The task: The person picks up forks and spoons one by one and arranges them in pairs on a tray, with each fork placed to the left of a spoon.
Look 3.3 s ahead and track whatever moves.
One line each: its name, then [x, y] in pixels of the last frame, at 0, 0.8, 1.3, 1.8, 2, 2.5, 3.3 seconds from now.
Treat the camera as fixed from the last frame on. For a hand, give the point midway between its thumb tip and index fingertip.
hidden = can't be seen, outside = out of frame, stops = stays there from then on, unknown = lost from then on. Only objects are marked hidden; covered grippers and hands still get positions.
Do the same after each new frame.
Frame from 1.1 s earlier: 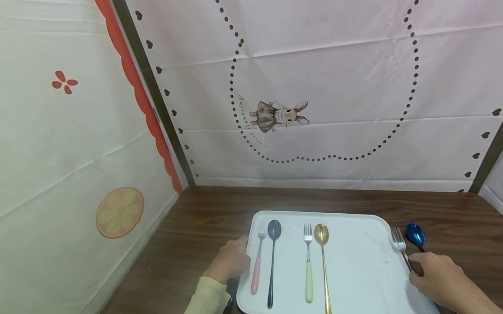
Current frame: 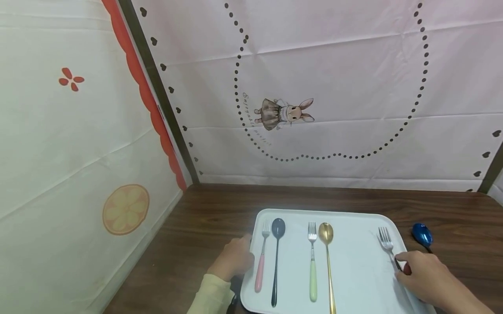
fork with light blue handle: [395, 265] [386, 267] [382, 266] [381, 266] stops
right hand: [382, 269] [371, 266] [366, 268] [370, 287] [368, 287] [364, 284] [378, 275]

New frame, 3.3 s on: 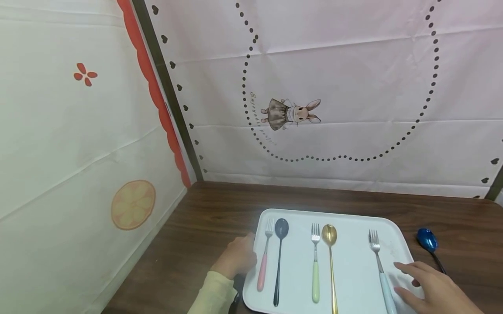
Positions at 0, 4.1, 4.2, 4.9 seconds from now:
shiny blue spoon: [435, 256] [411, 256] [410, 257] [404, 262]
right hand: [381, 278] [410, 285] [408, 286] [401, 287]

